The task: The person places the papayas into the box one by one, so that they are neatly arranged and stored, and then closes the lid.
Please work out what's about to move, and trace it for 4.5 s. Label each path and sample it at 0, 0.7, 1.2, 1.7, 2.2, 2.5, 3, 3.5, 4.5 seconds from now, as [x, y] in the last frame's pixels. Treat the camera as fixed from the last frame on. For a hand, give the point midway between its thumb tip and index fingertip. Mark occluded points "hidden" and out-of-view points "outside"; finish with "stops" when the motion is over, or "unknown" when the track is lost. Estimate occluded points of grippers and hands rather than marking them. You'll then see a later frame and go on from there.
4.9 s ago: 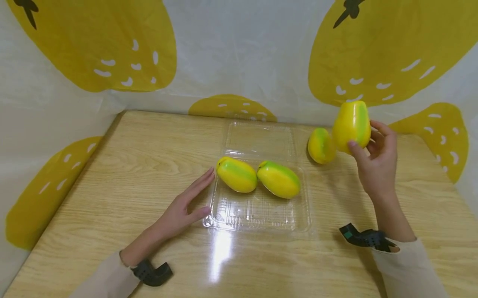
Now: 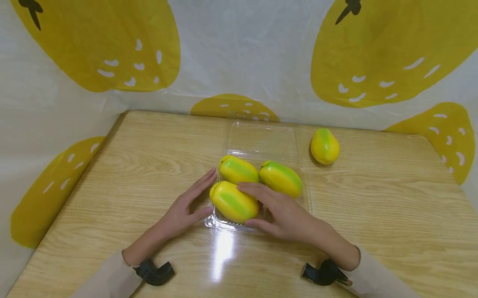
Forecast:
right hand: [247, 207] [248, 205] [248, 203] [251, 201] [273, 183] [297, 163] [318, 150] [338, 138] [357, 135]

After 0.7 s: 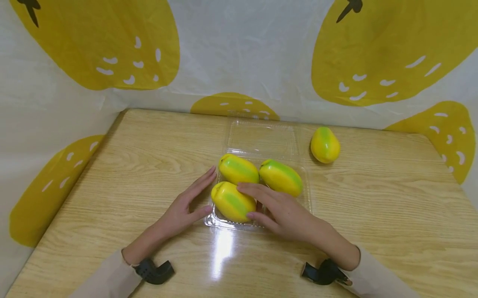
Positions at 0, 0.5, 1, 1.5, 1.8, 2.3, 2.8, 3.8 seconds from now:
right hand: [248, 204] [248, 202] [251, 200] [273, 182] [297, 162] [319, 149] [338, 137] [357, 134]

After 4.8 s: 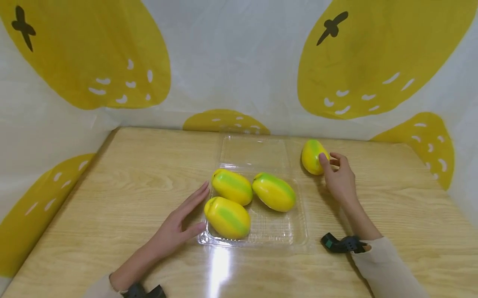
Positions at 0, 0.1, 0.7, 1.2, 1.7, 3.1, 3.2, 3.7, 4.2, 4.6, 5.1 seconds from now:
yellow-green papaya: [315, 157] [315, 157] [315, 157] [315, 157] [315, 157] [321, 151] [321, 150] [319, 153] [311, 161] [307, 168] [291, 184]
right hand: [335, 154] [335, 155] [333, 154] [331, 155] [330, 154] [336, 149] [336, 149] [333, 153] [327, 164] [323, 174] [306, 188]

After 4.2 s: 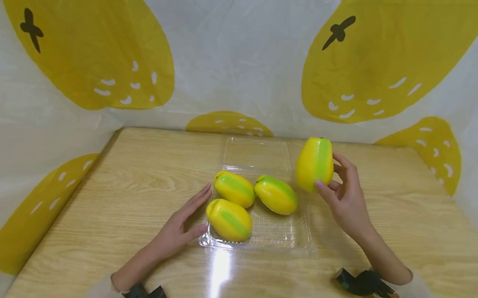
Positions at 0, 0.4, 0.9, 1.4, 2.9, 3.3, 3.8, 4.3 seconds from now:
yellow-green papaya: [314, 165] [310, 172] [295, 188] [280, 206] [272, 220] stops
right hand: [331, 169] [326, 179] [309, 192] [293, 210] [282, 224] stops

